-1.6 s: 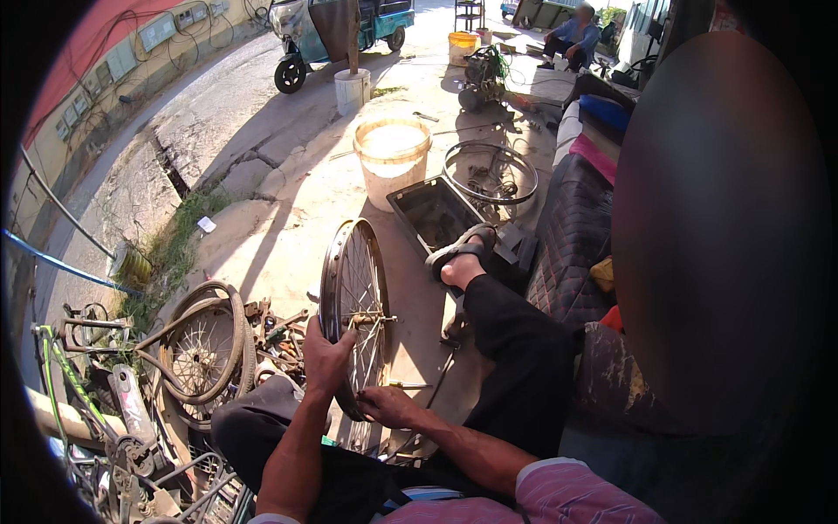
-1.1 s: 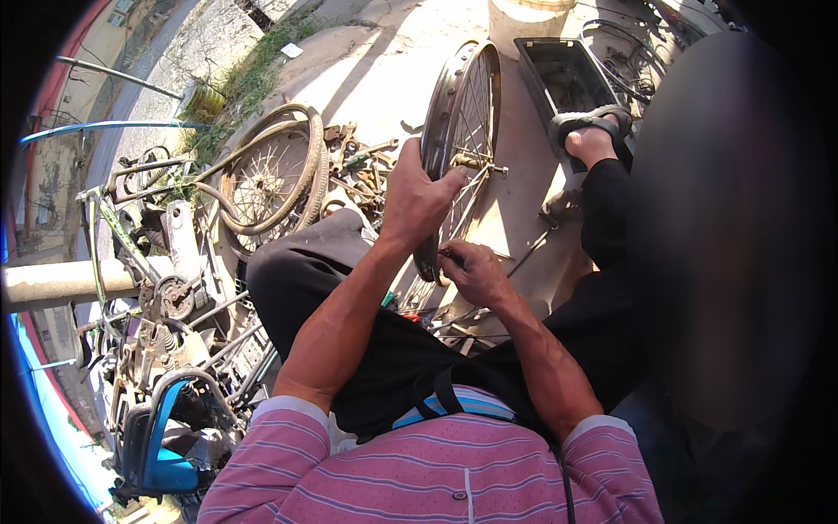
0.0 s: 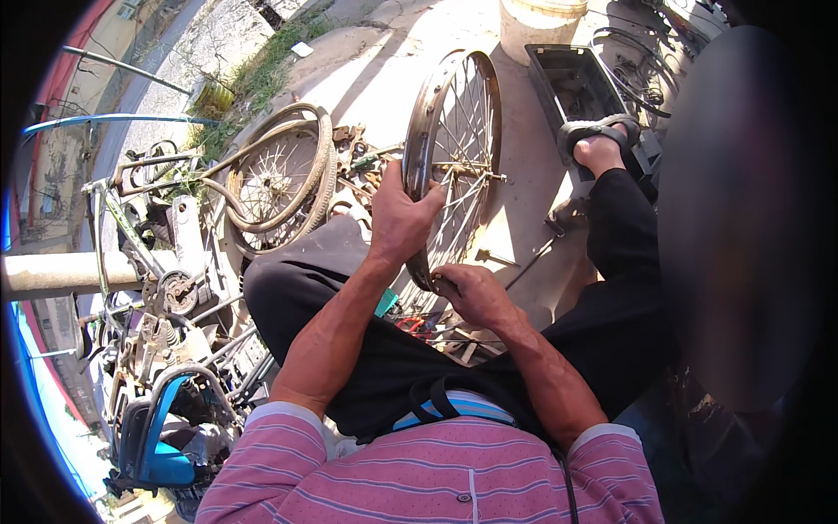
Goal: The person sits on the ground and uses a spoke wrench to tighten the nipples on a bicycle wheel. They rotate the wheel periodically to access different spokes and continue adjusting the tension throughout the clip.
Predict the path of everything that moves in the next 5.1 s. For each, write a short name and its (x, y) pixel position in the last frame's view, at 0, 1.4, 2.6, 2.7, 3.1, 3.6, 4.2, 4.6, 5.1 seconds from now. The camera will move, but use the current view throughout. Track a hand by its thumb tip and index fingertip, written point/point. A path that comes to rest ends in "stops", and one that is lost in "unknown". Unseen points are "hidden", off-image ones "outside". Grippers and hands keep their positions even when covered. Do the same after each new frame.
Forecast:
bare spoked bicycle wheel: (453, 168) (449, 168) (469, 158) (471, 159) (466, 159) (471, 158) (456, 148) (429, 155) (430, 157)
small metal spoke wrench: (436, 279) (463, 275) (453, 276) (454, 276) (453, 276) (458, 269) (452, 262) stops
left hand: (440, 187)/(422, 182) (435, 184)/(418, 177) (442, 173)/(428, 167) (445, 174)/(430, 168) (443, 176)/(429, 170) (448, 180)/(431, 174) (417, 167)/(406, 160) (388, 169)/(380, 156) (385, 170)/(377, 155)
right hand: (438, 285)/(435, 275) (471, 269)/(462, 271) (460, 268)/(456, 272) (464, 266)/(457, 270) (460, 269)/(455, 272) (465, 255)/(459, 261) (459, 251)/(453, 255) stops

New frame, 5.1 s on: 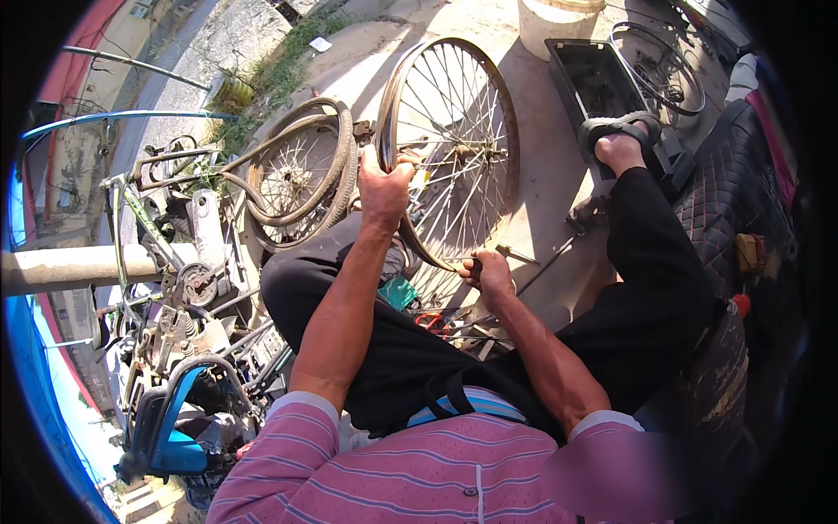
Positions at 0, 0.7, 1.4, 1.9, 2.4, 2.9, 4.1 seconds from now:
bare spoked bicycle wheel: (449, 153) (458, 154) (455, 153) (453, 153) (456, 153) (460, 155) (479, 154)
small metal spoke wrench: (470, 263) (486, 243) (499, 261) (511, 262) (509, 262) (501, 261) (486, 251)
left hand: (405, 166)/(396, 151) (432, 168)/(417, 165) (430, 163)/(415, 163) (430, 162)/(414, 161) (435, 162)/(418, 161) (443, 164)/(425, 166) (474, 164)/(452, 164)
right hand: (478, 252)/(470, 255) (480, 240)/(479, 243) (506, 252)/(497, 254) (516, 259)/(503, 260) (513, 259)/(502, 260) (503, 256)/(497, 258) (482, 250)/(481, 244)

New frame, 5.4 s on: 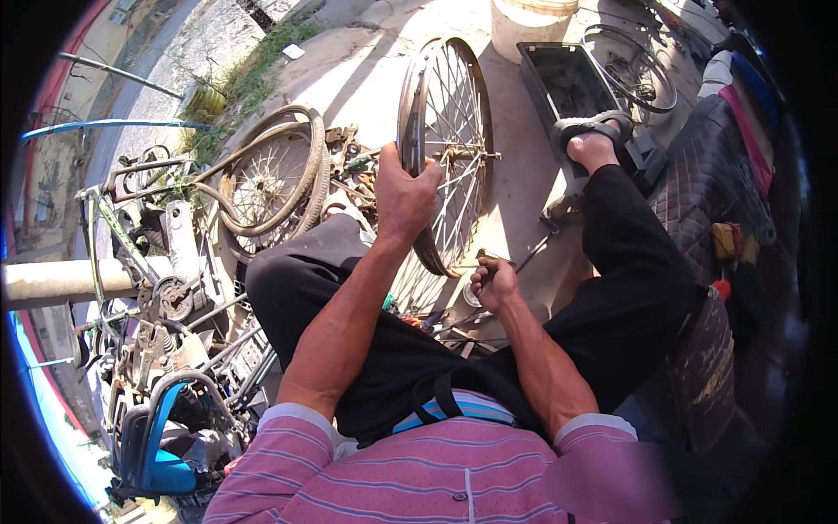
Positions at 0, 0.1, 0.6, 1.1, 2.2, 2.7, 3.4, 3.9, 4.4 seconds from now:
small metal spoke wrench: (483, 263) (483, 263) (486, 264) (483, 264) (458, 266) (483, 262) (486, 263) (485, 265) (476, 265)
left hand: (434, 162)/(416, 160) (433, 162)/(415, 160) (425, 163)/(407, 163) (428, 164)/(410, 164) (417, 161)/(400, 162) (439, 162)/(421, 164) (425, 160)/(408, 163) (433, 161)/(414, 163) (440, 166)/(425, 163)
right hand: (490, 258)/(480, 259) (487, 258)/(478, 260) (493, 258)/(482, 258) (490, 259)/(481, 259) (453, 267)/(454, 263) (491, 245)/(484, 253) (494, 251)/(483, 253) (491, 254)/(483, 256) (477, 255)/(473, 259)

